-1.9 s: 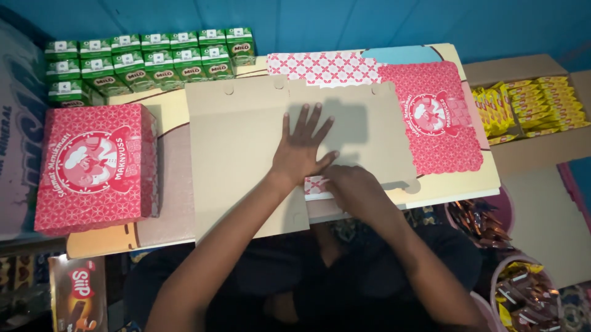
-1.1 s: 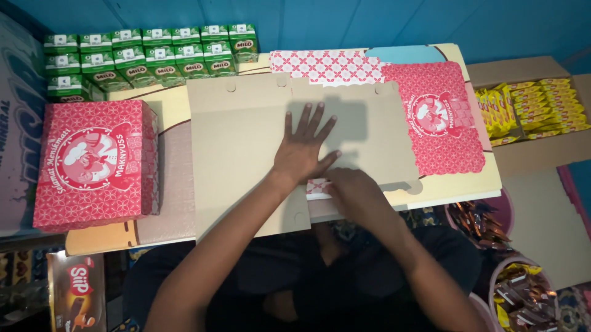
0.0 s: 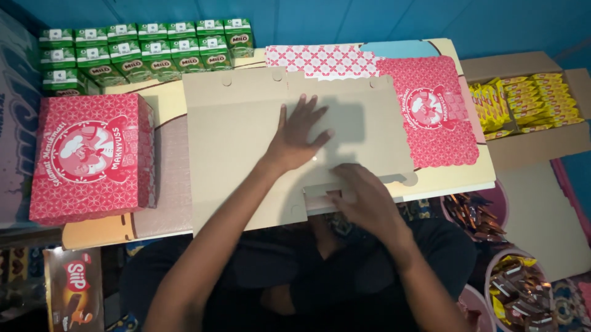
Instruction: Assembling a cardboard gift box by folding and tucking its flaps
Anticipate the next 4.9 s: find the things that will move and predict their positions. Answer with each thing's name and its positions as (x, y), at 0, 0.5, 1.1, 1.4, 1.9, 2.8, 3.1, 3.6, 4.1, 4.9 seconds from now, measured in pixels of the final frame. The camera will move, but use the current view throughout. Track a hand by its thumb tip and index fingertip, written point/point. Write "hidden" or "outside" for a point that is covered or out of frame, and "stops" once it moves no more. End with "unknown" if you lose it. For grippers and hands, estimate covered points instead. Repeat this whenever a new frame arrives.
left hand: (331, 139)/(326, 112) (325, 214)/(324, 190) (313, 178)/(319, 165) (314, 197)/(319, 190) (314, 214)/(319, 200) (318, 210)/(323, 189) (330, 216)/(333, 192) (366, 218)/(374, 188) (376, 209)/(370, 167) (365, 222)/(374, 187)
right hand: (333, 197)/(333, 172) (370, 188)/(368, 179) (369, 190)/(368, 185) (373, 182)/(369, 180) (370, 168)/(362, 166) (375, 179)/(369, 174) (378, 202)/(385, 175) (416, 201)/(437, 178) (411, 182)/(406, 171) (411, 181)/(404, 173)

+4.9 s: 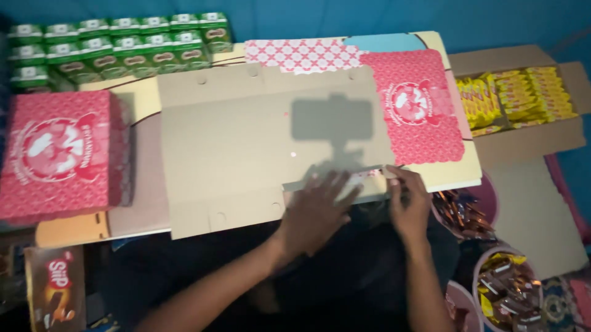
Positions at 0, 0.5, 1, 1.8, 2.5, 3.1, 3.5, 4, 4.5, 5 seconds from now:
flat cardboard gift box blank, brown inside: (277, 141) (270, 144) (273, 142) (286, 139) (285, 137) (282, 138) (282, 138) (284, 139) stops
left hand: (347, 220)/(356, 184) (274, 240)/(276, 222) (239, 232)/(229, 203) (245, 227)/(241, 203) (242, 208)/(242, 192) (241, 200)/(234, 183) (240, 213)/(204, 187) (241, 214)/(214, 186) (225, 203)/(229, 168) (232, 193)/(228, 174)
right hand: (394, 179)/(387, 170) (361, 169)/(364, 153) (257, 169)/(259, 133) (272, 174)/(273, 135) (275, 161)/(272, 135) (265, 200)/(260, 172) (269, 179)/(267, 173) (270, 181)/(270, 173) (291, 200)/(283, 188) (281, 177)/(296, 167)

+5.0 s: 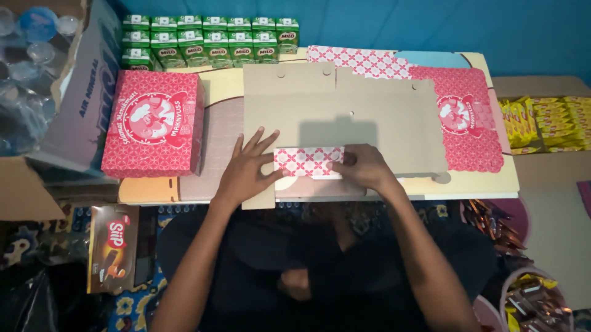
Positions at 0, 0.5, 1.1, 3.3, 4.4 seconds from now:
left hand: (287, 174)/(284, 158) (283, 188)/(288, 155) unknown
right hand: (330, 167)/(341, 161) (335, 188)/(334, 175) (326, 169)/(335, 161) (308, 169)/(302, 162) (337, 195)/(334, 176)

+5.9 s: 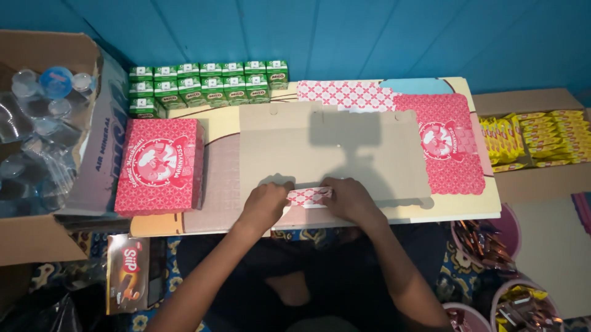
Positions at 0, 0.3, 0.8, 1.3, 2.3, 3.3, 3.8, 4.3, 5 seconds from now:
flat cardboard gift box blank, brown inside: (332, 160) (331, 162) (331, 164) (329, 161) (332, 163) (375, 155) stops
left hand: (286, 202)/(283, 199) (284, 208)/(284, 186) (267, 189)/(264, 165) (266, 190)/(264, 165) (277, 230)/(270, 214) (317, 206)/(324, 202) (312, 232)/(308, 199) (307, 232)/(306, 203) (305, 221)/(306, 206)
right hand: (323, 199)/(322, 189) (322, 203)/(320, 191) (306, 208)/(299, 199) (302, 195)/(300, 189) (353, 227)/(351, 206) (375, 207)/(377, 204) (356, 203)/(362, 177) (298, 185)/(293, 155) (298, 191)/(288, 163)

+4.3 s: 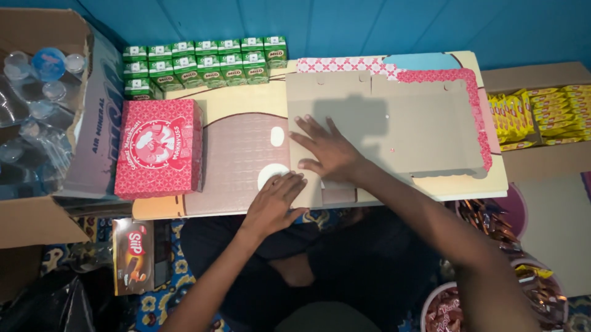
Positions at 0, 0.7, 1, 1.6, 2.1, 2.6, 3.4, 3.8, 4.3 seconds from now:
left hand: (308, 212)/(306, 182) (305, 200)/(306, 185) (307, 193)/(305, 184) (298, 194)/(306, 184) (304, 178)/(305, 173) (293, 188)/(304, 169) (297, 168)/(297, 155) (301, 139)/(286, 117) (303, 138)/(285, 114)
right hand: (298, 164)/(292, 133) (298, 170)/(287, 141) (298, 170)/(287, 141) (288, 170)/(276, 135) (289, 176)/(276, 135) (305, 157)/(299, 139) (314, 175)/(322, 174) (311, 193)/(308, 177) (308, 173)/(310, 163)

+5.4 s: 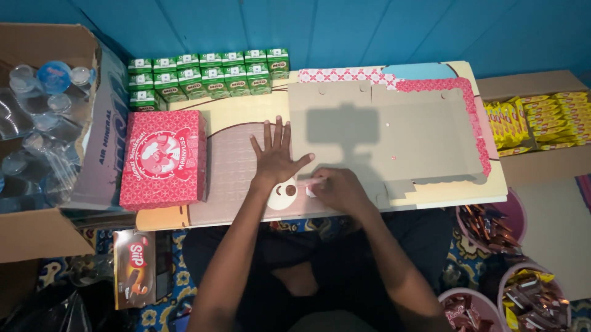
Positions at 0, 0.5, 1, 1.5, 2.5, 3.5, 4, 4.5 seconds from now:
left hand: (315, 155)/(289, 125) (314, 155)/(288, 125) (315, 155)/(289, 125) (315, 155)/(289, 125) (291, 194)/(299, 181) (303, 185)/(296, 184) (302, 195)/(302, 189) (301, 213)/(309, 191)
right hand: (311, 188)/(313, 178) (314, 194)/(310, 183) (312, 186)/(312, 178) (313, 193)/(311, 185) (326, 200)/(326, 186) (324, 184)/(327, 180) (326, 198)/(327, 183) (327, 211)/(323, 186)

